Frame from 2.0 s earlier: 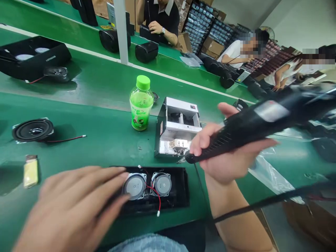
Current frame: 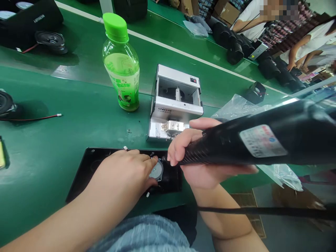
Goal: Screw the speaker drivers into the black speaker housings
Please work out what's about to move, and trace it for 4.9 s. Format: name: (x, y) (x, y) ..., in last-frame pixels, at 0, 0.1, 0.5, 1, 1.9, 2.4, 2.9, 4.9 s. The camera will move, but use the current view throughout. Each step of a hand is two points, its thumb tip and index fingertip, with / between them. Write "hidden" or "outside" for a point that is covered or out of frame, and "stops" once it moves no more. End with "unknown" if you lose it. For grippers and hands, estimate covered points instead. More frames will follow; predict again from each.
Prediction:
black electric screwdriver: (252, 139) (261, 137) (246, 146) hidden (255, 194) (221, 199) (217, 209) hidden
black speaker housing with two silver-backed drivers: (126, 175) (127, 175) (130, 172) (130, 175) (129, 173) (130, 172) (130, 173) (135, 172)
left hand: (148, 175)/(153, 165) (148, 177)/(153, 166) (149, 178)/(151, 171) (150, 181)/(154, 164) (149, 178)/(155, 166) (150, 181)/(155, 169) (150, 182)/(156, 169) (149, 180)/(149, 175)
right hand: (294, 170)/(196, 124) (281, 173)/(188, 127) (245, 176)/(183, 134) unknown

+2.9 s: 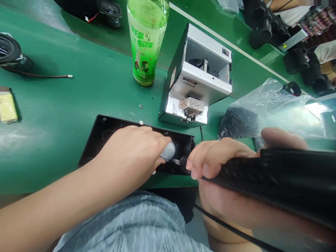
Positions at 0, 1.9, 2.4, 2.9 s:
left hand: (158, 158)/(165, 148) (157, 156)/(158, 152) stops

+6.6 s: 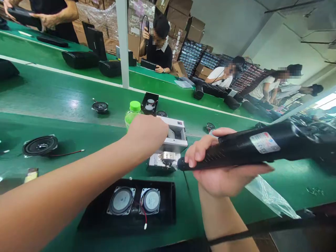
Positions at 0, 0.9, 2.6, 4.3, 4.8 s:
black electric screwdriver: (247, 147) (209, 134) (213, 130) hidden (200, 200)
black speaker housing with two silver-backed drivers: (131, 204) (132, 198) stops
right hand: (299, 172)/(215, 138) (234, 142)/(188, 130) (235, 129)/(193, 123) unknown

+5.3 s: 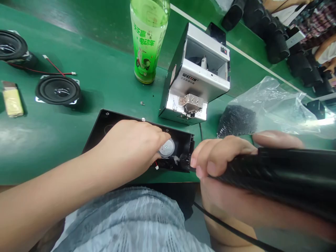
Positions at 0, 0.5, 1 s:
left hand: (155, 151)/(159, 148) (158, 150)/(159, 149) (158, 167)/(163, 158)

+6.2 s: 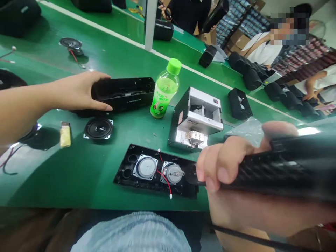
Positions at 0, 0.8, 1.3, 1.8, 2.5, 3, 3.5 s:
black electric screwdriver: (268, 170) (198, 179) (250, 159) (299, 140) (299, 161) (291, 209) (206, 193)
black speaker housing with two silver-backed drivers: (158, 172) (148, 174) (152, 174) (158, 171) (158, 170) (161, 171) (152, 173)
left hand: (117, 103)/(109, 78) (143, 188)/(147, 173) (152, 181)/(153, 185) (152, 174)/(153, 184) (155, 173)/(155, 181) (153, 165)/(157, 170) (154, 170)/(150, 175)

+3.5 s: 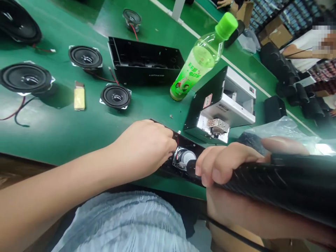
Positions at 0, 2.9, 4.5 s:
black electric screwdriver: (268, 182) (269, 234) hidden
black speaker housing with two silver-backed drivers: (168, 153) (170, 154) (186, 159)
left hand: (168, 150)/(162, 155) (165, 151)/(163, 156) (220, 148)/(217, 154)

